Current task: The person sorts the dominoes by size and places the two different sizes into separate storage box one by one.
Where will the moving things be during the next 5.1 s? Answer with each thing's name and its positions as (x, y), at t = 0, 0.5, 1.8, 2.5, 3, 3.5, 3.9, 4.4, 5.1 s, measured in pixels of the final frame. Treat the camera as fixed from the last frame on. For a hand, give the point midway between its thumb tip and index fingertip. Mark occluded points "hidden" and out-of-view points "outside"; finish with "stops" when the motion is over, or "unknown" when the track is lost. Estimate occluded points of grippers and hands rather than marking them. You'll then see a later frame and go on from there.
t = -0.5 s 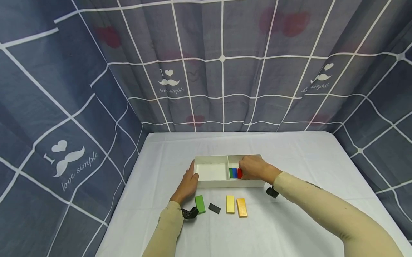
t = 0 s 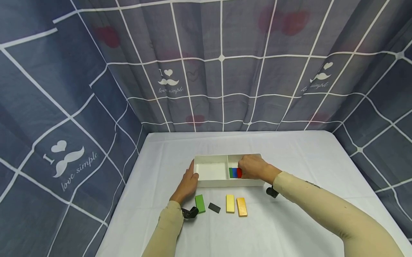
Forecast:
right hand: (242, 176) (242, 174) (234, 182) (223, 192) (220, 199) (216, 204) (216, 208) (216, 210) (217, 211)

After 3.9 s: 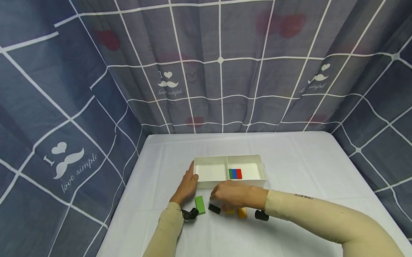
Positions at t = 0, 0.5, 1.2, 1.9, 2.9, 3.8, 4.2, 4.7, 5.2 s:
small black domino: (214, 208) (214, 208) (214, 210) (214, 210) (216, 205) (223, 187) (226, 182) (236, 171) (244, 169)
right hand: (216, 209) (216, 211) (217, 212) (216, 209) (219, 207) (227, 193) (231, 187) (240, 177) (247, 173)

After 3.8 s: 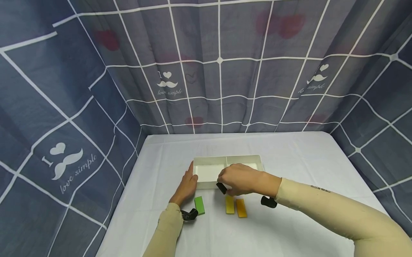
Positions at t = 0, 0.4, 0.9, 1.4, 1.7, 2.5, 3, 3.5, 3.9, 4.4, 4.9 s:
small black domino: (222, 188) (226, 183) (235, 172) (244, 169) (245, 170) (245, 173) stops
left hand: (193, 168) (193, 168) (192, 168) (192, 168) (192, 168) (192, 168) (193, 168) (192, 167) (193, 168) (192, 166) (191, 157)
right hand: (226, 193) (230, 187) (239, 178) (246, 173) (247, 174) (247, 176) (246, 177) (245, 177) (244, 177) (241, 167) (247, 154)

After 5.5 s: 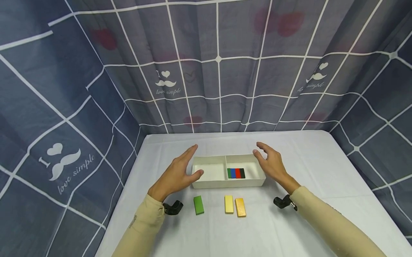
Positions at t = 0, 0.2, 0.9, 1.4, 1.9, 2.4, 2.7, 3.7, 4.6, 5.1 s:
large light green domino: (199, 205) (199, 205) (199, 205) (199, 205) (200, 206) (201, 207) (202, 208) (203, 207) (205, 184) (209, 173)
left hand: (198, 159) (200, 164) (203, 189) (203, 204) (197, 214) (196, 213) (197, 212) (197, 212) (200, 190) (204, 179)
right hand: (255, 147) (257, 150) (255, 154) stops

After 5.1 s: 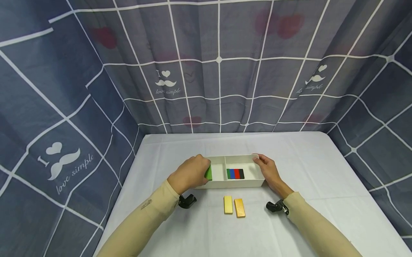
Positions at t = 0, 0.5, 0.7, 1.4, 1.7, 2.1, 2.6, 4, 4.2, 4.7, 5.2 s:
large light green domino: (209, 173) (214, 171) (215, 170) (219, 171) (221, 172) stops
left hand: (204, 179) (210, 177) (210, 176) (215, 175) (217, 175) (218, 177) (219, 177) (223, 176) (221, 176) (218, 172) (222, 175)

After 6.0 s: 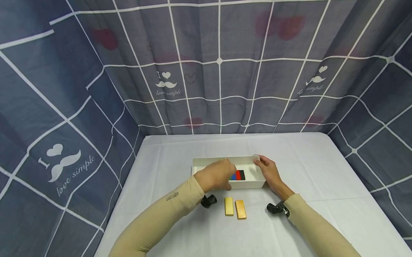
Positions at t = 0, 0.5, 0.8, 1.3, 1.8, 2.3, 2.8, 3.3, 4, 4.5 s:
left hand: (228, 186) (229, 196) (230, 201) (229, 205) (227, 206) stops

